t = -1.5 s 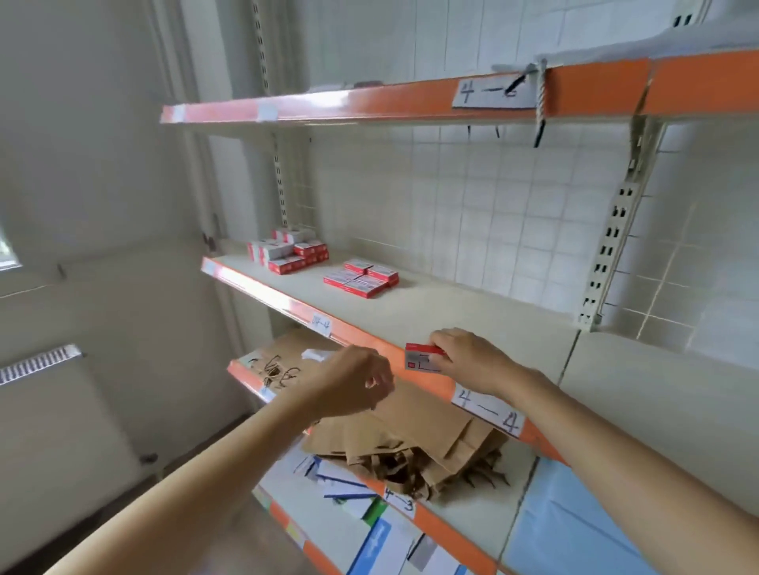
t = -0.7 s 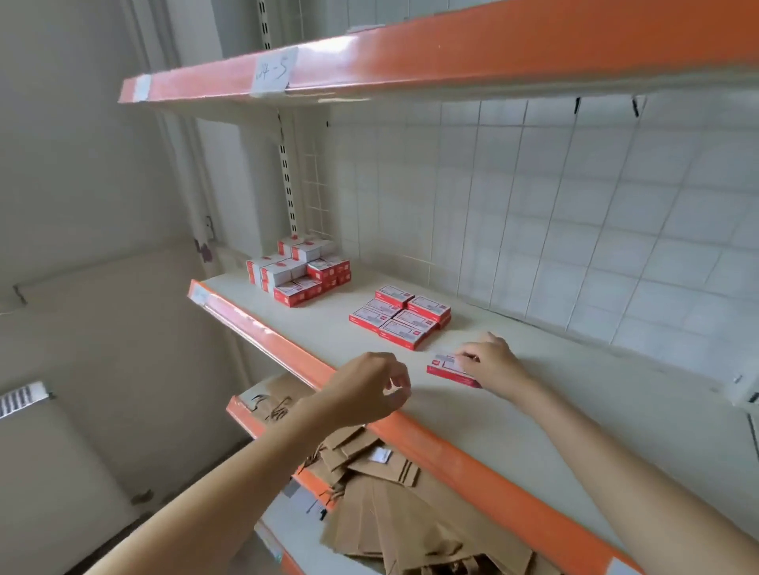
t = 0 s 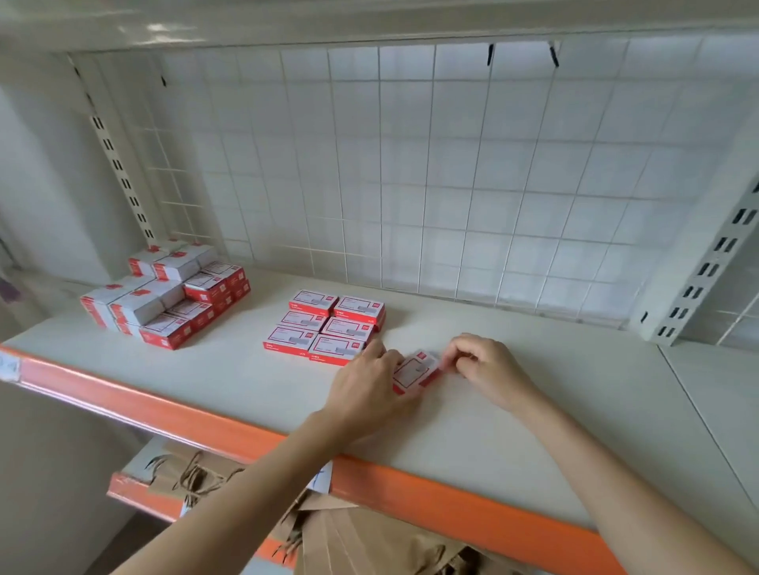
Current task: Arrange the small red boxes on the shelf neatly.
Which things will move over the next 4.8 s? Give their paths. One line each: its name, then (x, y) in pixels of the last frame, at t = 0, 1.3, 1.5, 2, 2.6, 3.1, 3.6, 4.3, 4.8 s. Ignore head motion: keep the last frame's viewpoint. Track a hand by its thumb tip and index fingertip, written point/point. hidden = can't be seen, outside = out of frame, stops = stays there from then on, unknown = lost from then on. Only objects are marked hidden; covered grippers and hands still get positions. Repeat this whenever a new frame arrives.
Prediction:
flat red and white staple box: (415, 371) (303, 314) stops
left hand: (424, 380)/(403, 354) (323, 358)/(325, 363) (382, 372)/(384, 373) outside outside outside outside outside outside
right hand: (458, 366)/(442, 371) (337, 332)/(340, 311) (403, 352)/(402, 330) outside outside outside outside outside outside

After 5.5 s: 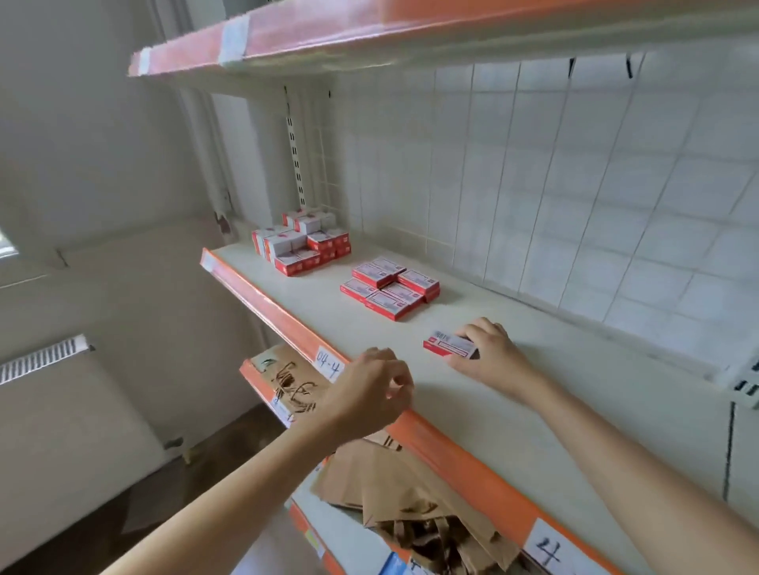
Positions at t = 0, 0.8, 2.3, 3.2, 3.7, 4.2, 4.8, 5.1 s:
flat red and white staple box: (451, 345) (446, 340) (459, 352) (401, 285) stops
left hand: (406, 380)/(409, 382) (449, 359)/(431, 331) (444, 356)/(441, 330) (381, 320)/(382, 323) (400, 333)/(401, 336) (538, 437)/(534, 439) outside unknown
right hand: (445, 355)/(451, 334) (492, 348)/(484, 344) (468, 340)/(464, 338) (393, 287)/(405, 272) (407, 296)/(418, 285) (604, 442)/(604, 421) unknown

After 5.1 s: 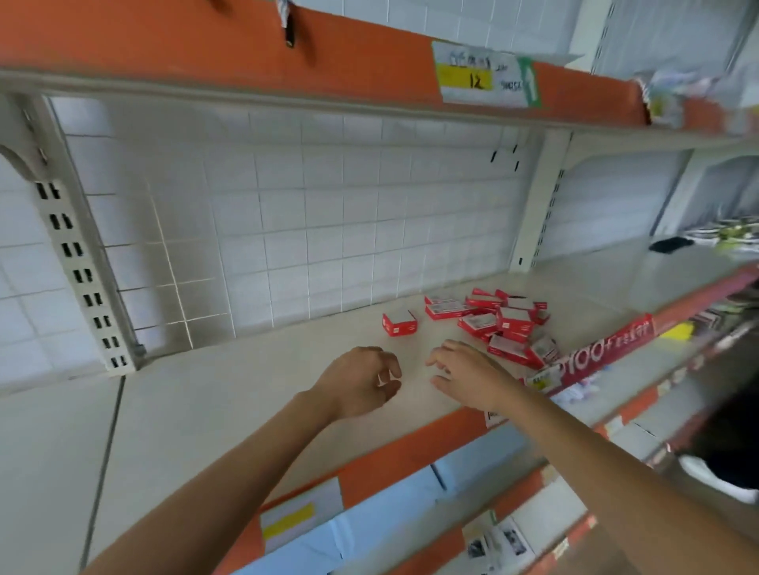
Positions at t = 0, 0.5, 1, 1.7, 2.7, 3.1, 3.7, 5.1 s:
thick small red and white box: (400, 322) (399, 322) (348, 356) outside outside outside outside outside
left hand: (397, 377)/(401, 371) (379, 355)/(379, 354) (350, 394)/(347, 396) outside outside outside outside outside
right hand: (428, 372)/(422, 356) (400, 327)/(392, 297) (349, 371)/(351, 354) outside outside outside outside outside

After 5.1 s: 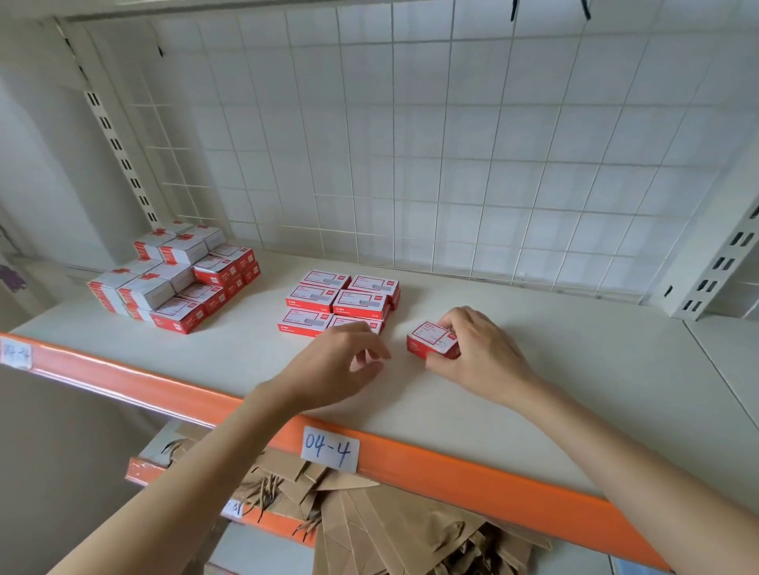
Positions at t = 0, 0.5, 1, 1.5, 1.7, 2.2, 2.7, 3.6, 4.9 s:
thick small red and white box: (433, 340) (274, 297) (195, 283) stops
left hand: (378, 362)/(388, 357) (243, 334)/(251, 331) (173, 332)/(182, 329) (243, 336)/(255, 334) (313, 357)/(326, 353) (725, 540)/(727, 529) outside outside outside
right hand: (425, 348)/(440, 322) (257, 309)/(271, 284) (186, 290)/(190, 260) (275, 297)/(272, 282) (356, 319)/(351, 301) outside/(754, 478) outside outside outside

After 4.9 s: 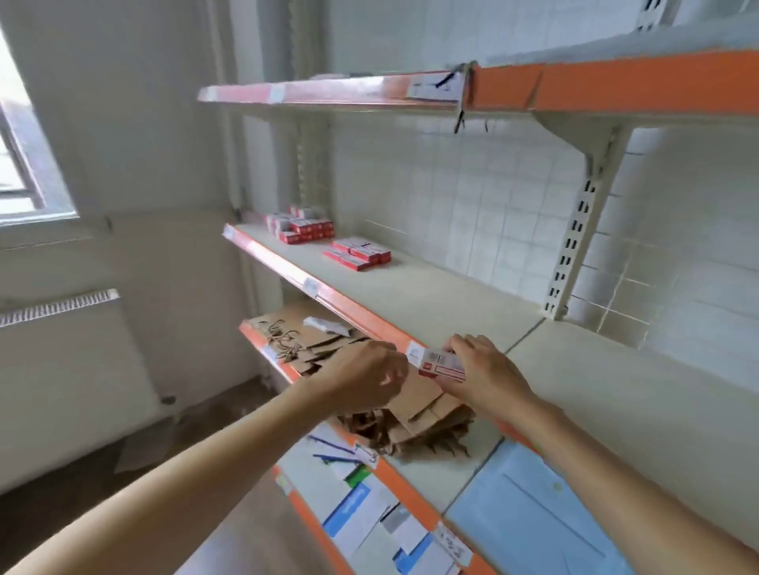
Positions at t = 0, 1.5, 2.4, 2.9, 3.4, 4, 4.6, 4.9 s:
flat red and white staple box: (442, 364) (363, 282) (361, 279) (363, 278) (363, 271) (294, 229) (335, 245) (336, 248)
left hand: (399, 375)/(403, 379) (349, 281)/(357, 275) (352, 278)/(355, 273) (347, 280)/(352, 278) (344, 276)/(349, 277) (273, 238)/(277, 238) (310, 243)/(314, 245) (313, 249)/(317, 251)
right hand: (433, 374)/(442, 350) (389, 283)/(379, 283) (376, 286)/(375, 272) (380, 284)/(374, 280) (358, 276)/(368, 266) (286, 232)/(299, 224) (331, 248)/(341, 240) (334, 251)/(343, 242)

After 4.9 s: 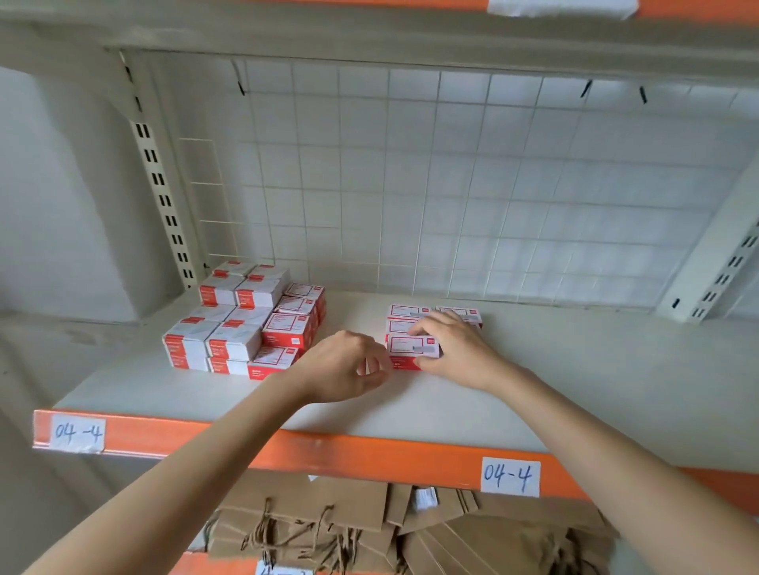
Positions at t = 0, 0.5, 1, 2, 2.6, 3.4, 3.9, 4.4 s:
thick small red and white box: hidden hidden hidden outside outside outside outside (594, 381)
left hand: (385, 374)/(389, 372) (467, 390)/(464, 385) outside outside outside outside outside (583, 422)/(573, 405)
right hand: (414, 354)/(409, 329) (489, 365)/(480, 342) outside outside outside outside (740, 508)/(688, 449) (571, 395)/(545, 357)

